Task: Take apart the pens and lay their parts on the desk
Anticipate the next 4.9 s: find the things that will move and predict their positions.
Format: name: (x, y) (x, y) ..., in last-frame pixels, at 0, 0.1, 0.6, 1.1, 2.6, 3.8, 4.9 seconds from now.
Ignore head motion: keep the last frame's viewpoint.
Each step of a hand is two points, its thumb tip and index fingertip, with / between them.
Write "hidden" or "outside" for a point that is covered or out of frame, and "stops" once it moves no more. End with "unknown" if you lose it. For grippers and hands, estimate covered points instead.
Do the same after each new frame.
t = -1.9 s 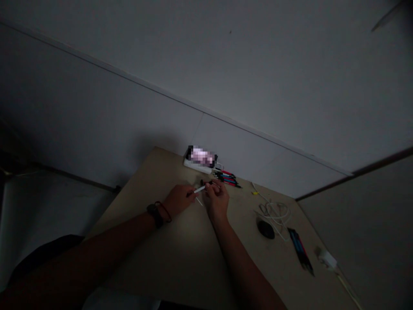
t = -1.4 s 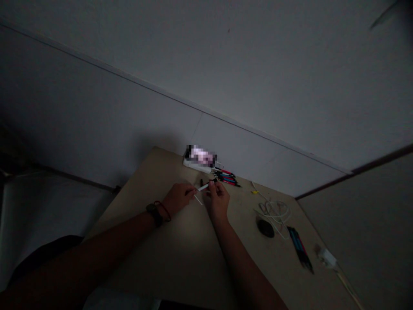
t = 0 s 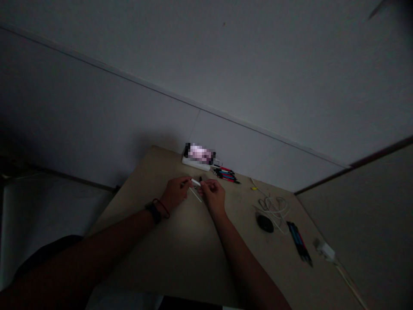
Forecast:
white pen with black end: (196, 183) (196, 183) (202, 182) (205, 183) (205, 189) stops
left hand: (192, 181)/(195, 183) (192, 181)/(195, 183) (192, 181)/(195, 180) (193, 185)/(197, 183) (194, 192)/(200, 188) (195, 193)/(199, 193) (194, 194)/(199, 195)
right hand: (201, 182)/(204, 184) (197, 184)/(201, 185) (203, 183)/(204, 185) (203, 185)/(204, 185) (194, 189)/(195, 190) (201, 185)/(201, 184) (222, 186)/(219, 182)

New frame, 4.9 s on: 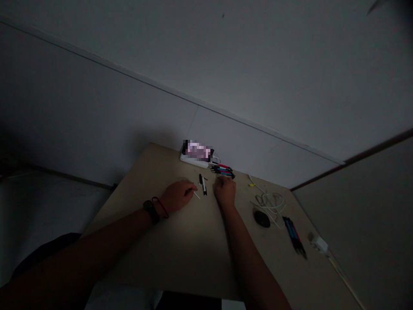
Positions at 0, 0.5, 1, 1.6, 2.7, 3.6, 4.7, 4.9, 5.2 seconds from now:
red pen with black grip: (223, 177) (215, 180) (213, 183) (211, 191) (211, 191) (198, 185) (196, 184) stops
right hand: (220, 183)/(217, 179) (210, 180)/(208, 181) (209, 180)/(206, 181) (209, 180)/(207, 181) (211, 179)/(209, 183) (201, 183)/(197, 185) unknown

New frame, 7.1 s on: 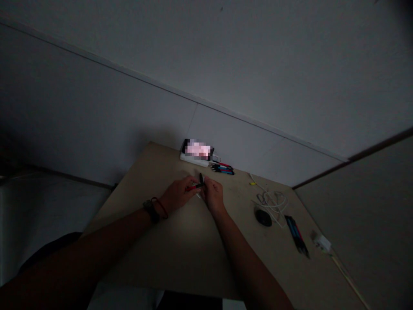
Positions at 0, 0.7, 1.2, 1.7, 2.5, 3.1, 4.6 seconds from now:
left hand: (199, 190)/(198, 186) (196, 186)/(195, 195) (199, 189)/(196, 189) (197, 186)/(195, 192) (198, 189)/(195, 185) (193, 182)/(192, 191) (198, 187)/(194, 194)
right hand: (206, 176)/(206, 193) (206, 176)/(205, 193) (206, 176)/(206, 192) (206, 176)/(204, 190) (205, 177)/(205, 185) (207, 176)/(205, 181) (204, 177)/(206, 190)

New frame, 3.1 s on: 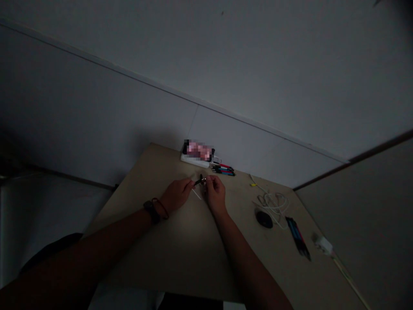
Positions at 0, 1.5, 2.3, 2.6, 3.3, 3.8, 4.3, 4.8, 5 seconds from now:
left hand: (194, 183)/(193, 192) (199, 189)/(194, 195) (199, 189)/(195, 195) (199, 189)/(195, 196) (199, 189)/(195, 195) (199, 194)/(195, 191) (199, 190)/(195, 195) (199, 189)/(196, 199) (201, 188)/(191, 202)
right hand: (208, 177)/(205, 182) (204, 178)/(207, 192) stops

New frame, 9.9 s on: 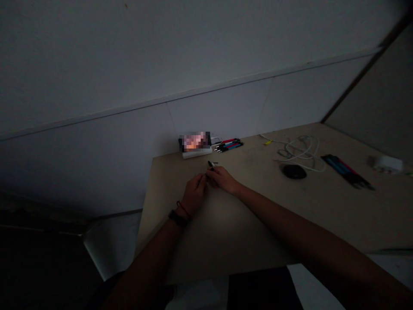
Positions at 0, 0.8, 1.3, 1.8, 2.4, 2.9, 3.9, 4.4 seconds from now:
left hand: (207, 177)/(208, 188) (208, 179)/(207, 178) (208, 178)/(207, 179) (207, 177)/(210, 183) (207, 177)/(210, 182) (205, 175)/(208, 186) (205, 175)/(207, 185) (202, 173)/(203, 185)
right hand: (203, 172)/(211, 182) (200, 171)/(211, 185) (200, 172)/(211, 185) (200, 171)/(211, 186) (200, 171)/(212, 186) (201, 171)/(211, 184) (201, 173)/(207, 176) (203, 171)/(207, 174)

